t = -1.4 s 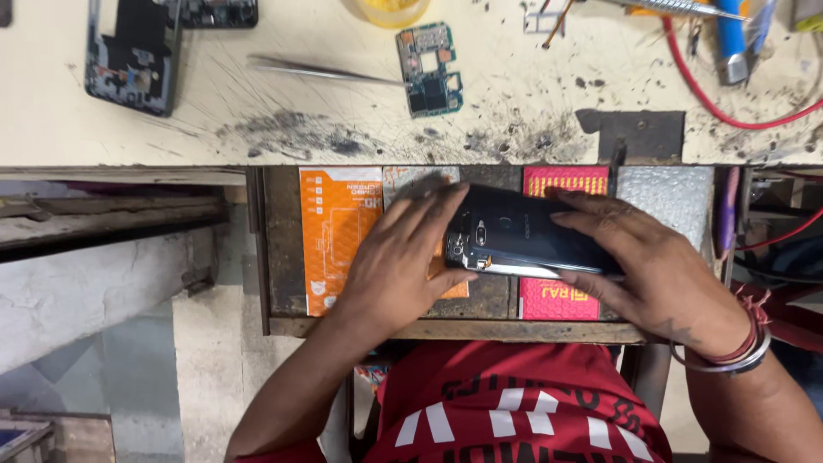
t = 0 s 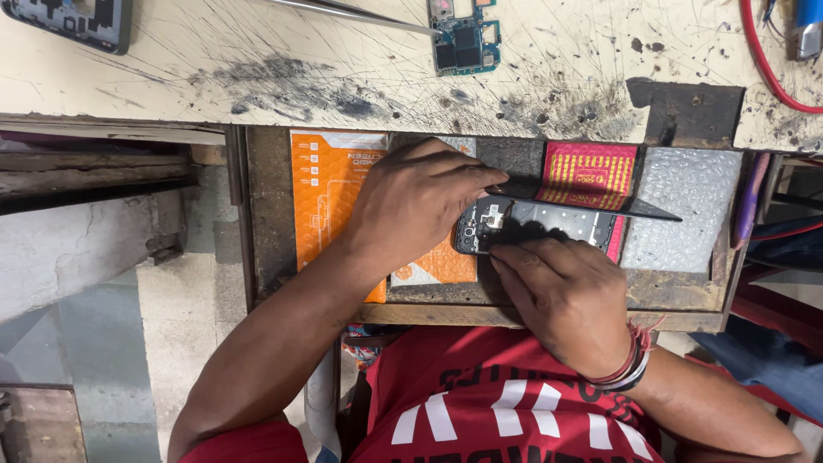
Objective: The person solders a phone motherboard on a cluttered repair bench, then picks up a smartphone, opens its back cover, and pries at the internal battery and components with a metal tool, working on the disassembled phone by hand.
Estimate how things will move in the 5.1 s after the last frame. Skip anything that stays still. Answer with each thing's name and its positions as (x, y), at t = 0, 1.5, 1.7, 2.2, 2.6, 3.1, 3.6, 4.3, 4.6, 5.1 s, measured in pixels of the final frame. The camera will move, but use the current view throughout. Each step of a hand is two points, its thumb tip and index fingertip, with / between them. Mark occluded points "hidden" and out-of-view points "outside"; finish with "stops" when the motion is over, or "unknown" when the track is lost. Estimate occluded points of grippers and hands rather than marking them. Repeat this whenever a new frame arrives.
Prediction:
smartphone body with battery: (535, 229) (530, 230) (532, 229) (526, 229) (524, 230) (532, 244) (528, 239) (559, 229) (635, 225) (516, 73)
dark phone back cover: (581, 203) (589, 232) (659, 246) (681, 110) (634, 100) (654, 109) (722, 64) (641, 85) stops
blue-edged phone midframe: (535, 229) (529, 233) (532, 229) (529, 229) (527, 230) (535, 245) (531, 239) (558, 232) (633, 232) (539, 77)
left hand: (479, 193)/(500, 175) (471, 201)/(495, 190) (498, 237)/(505, 176) (484, 275)/(517, 192) (488, 275)/(518, 190) (484, 282)/(519, 221) (479, 275)/(506, 214) (505, 263)/(527, 241) (549, 300)/(573, 149) (573, 150)/(520, 38)
right hand: (501, 269)/(501, 250) (636, 244)/(676, 238) (717, 251)/(732, 251) (762, 164)/(771, 128) (717, 141)/(783, 82) (594, 260)/(623, 198) (685, 193)/(725, 169) (631, 236)/(651, 191) (696, 216)/(689, 188) (591, 183)/(590, 154)

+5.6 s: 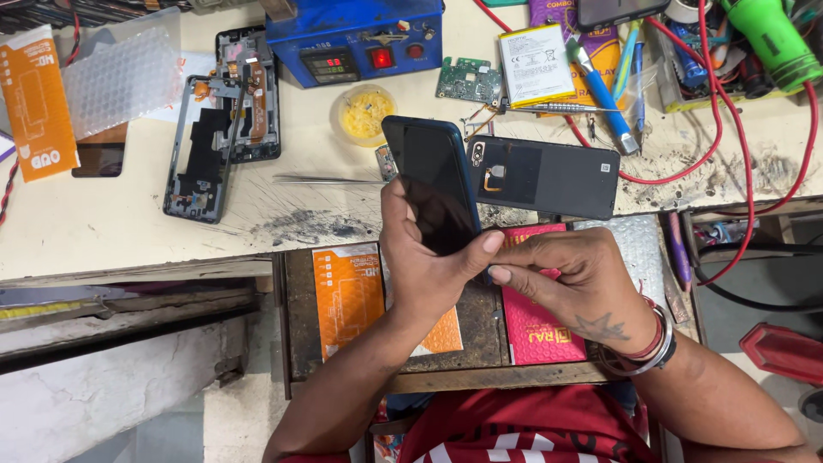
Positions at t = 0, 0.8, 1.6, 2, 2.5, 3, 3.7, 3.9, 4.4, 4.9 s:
smartphone body with battery: (435, 190) (433, 198) (433, 205) (434, 213) (435, 190) (443, 194) (507, 242) (535, 252) (559, 260) (553, 267)
blue-edged phone midframe: (465, 190) (463, 198) (469, 205) hidden hidden hidden (517, 248) (544, 258) (570, 269) (565, 276)
left hand: (497, 232)/(438, 187) (491, 234)/(431, 183) (494, 236)/(420, 188) (497, 240)/(415, 205) (495, 224)/(427, 191) (500, 228)/(431, 197) (495, 260)/(515, 205) (524, 254)/(553, 231) (554, 263)/(581, 247) (553, 272)/(576, 247)
right hand: (500, 278)/(498, 261) (495, 281)/(492, 264) (499, 278)/(497, 262) (500, 267)/(508, 252) (503, 257)/(508, 235) (508, 263)/(506, 241) (577, 192)/(587, 166) (556, 298)/(555, 285) (553, 354)/(522, 328) (535, 346)/(520, 333)

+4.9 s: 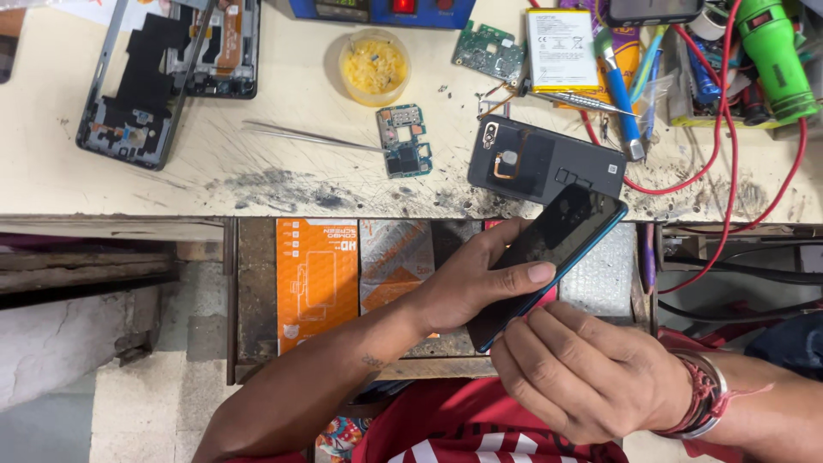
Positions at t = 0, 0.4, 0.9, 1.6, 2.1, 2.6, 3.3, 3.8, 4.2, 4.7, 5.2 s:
smartphone body with battery: (547, 266) (542, 270) (545, 269) (549, 278) (548, 286) (543, 290) (536, 294) (535, 291) (534, 295) stops
blue-edged phone midframe: (558, 277) (555, 282) (555, 281) (560, 290) (556, 301) (549, 302) (542, 302) (542, 302) (539, 306) stops
left hand: (548, 272)/(560, 248) (542, 276)/(557, 237) (538, 274)/(558, 234) (535, 288)/(557, 259) (541, 307)/(562, 267) (528, 306)/(557, 274) (526, 303)/(546, 266) (527, 307)/(547, 272) (527, 312)/(549, 277) (523, 307)/(533, 270) (518, 314)/(543, 279)
right hand: (525, 346)/(512, 332) (520, 345)/(515, 332) (535, 328)/(530, 319) (604, 269)/(598, 256) (586, 265)/(635, 238) (594, 274)/(646, 242) (588, 286)/(635, 250) (587, 281)/(623, 259) (590, 284)/(627, 264) (589, 290)/(628, 261) (588, 301)/(624, 263)

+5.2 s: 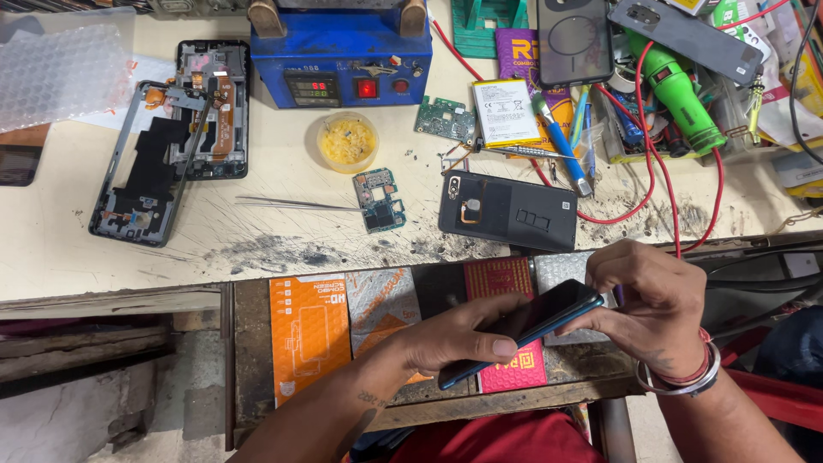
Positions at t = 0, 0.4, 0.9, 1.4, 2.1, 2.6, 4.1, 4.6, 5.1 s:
smartphone body with battery: (521, 332) (516, 333) (498, 332) (514, 306) (514, 308) (512, 301) (478, 308) (467, 306) (453, 299)
blue-edged phone midframe: (525, 338) (518, 339) (499, 335) (516, 308) (517, 309) (512, 301) (479, 308) (468, 307) (454, 299)
left hand: (507, 346)/(531, 310) (501, 348)/(537, 311) (474, 335)/(543, 318) (497, 303)/(533, 323) (493, 300)/(532, 321) (482, 286)/(533, 303) (421, 271)/(508, 261) (403, 271)/(498, 259) (378, 273)/(481, 249)
right hand: (569, 326)/(597, 286) (558, 316)/(589, 280) (554, 302)/(578, 278) (562, 297)/(594, 277) (564, 294)/(587, 276) (547, 290)/(577, 269) (489, 342)/(501, 299) (486, 337)/(495, 273) (488, 336)/(504, 323)

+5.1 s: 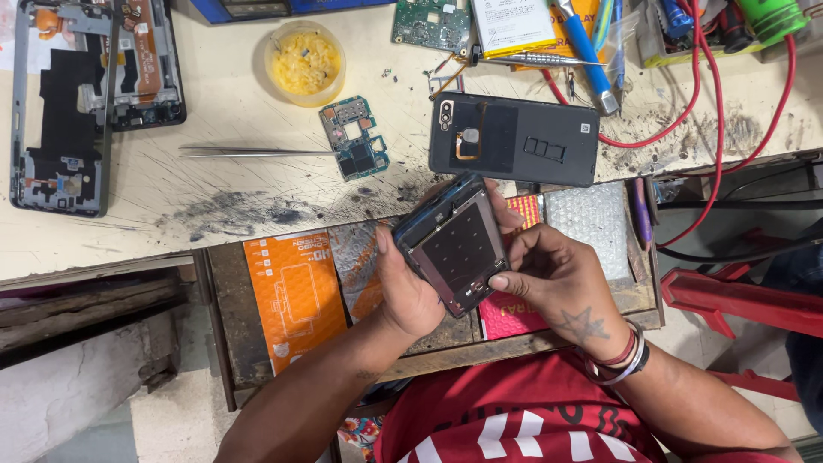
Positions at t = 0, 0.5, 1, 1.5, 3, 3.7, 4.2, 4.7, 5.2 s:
smartphone body with battery: (454, 247) (444, 242) (437, 241) (433, 239) (430, 252) (422, 280) (426, 283) (429, 292) (412, 240)
blue-edged phone midframe: (455, 247) (446, 242) (439, 241) (435, 238) (433, 252) (429, 280) (433, 283) (452, 292) (415, 238)
left hand: (366, 228)/(484, 190) (355, 233)/(466, 180) (346, 236)/(464, 186) (328, 248)/(444, 179) (332, 307)/(413, 196) (353, 379)/(402, 221) (378, 397)/(411, 233) (413, 394)/(428, 240) (311, 266)/(394, 174)
right hand: (494, 280)/(511, 265) (496, 270)/(510, 261) (501, 263)/(511, 260) (490, 272)/(495, 263) (480, 280)/(474, 279) (479, 274)/(464, 281) (481, 276)/(461, 279) (486, 271)/(465, 276) (478, 302)/(505, 244)

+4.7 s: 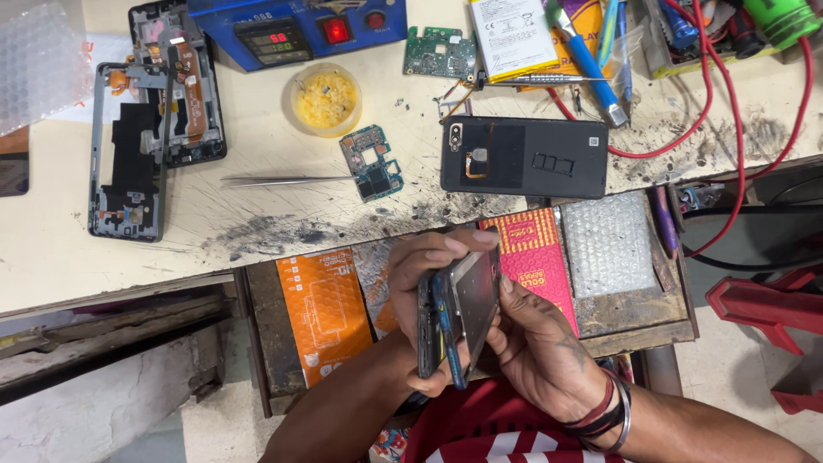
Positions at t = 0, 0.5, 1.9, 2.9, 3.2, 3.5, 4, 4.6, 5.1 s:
smartphone body with battery: (445, 304) (429, 253) (440, 246) (454, 247) (477, 238) (580, 191) (541, 266) stops
blue-edged phone midframe: (471, 304) (432, 252) (590, 162) (573, 129) stops
left hand: (431, 403)/(444, 253) (334, 280)/(412, 192) (338, 232)/(428, 167) (379, 225)/(415, 153) (410, 239)/(423, 156) (447, 237)/(510, 206) (549, 288)/(564, 279) (547, 282)/(548, 272) (547, 283)/(547, 275)
right hand: (508, 283)/(486, 289) (497, 314)/(524, 256) (734, 165)/(670, 194) (639, 189)/(652, 160) (549, 271)/(529, 246) (680, 169)/(647, 165) (589, 199)/(580, 185) (574, 238)/(588, 226) (572, 236)/(587, 227)

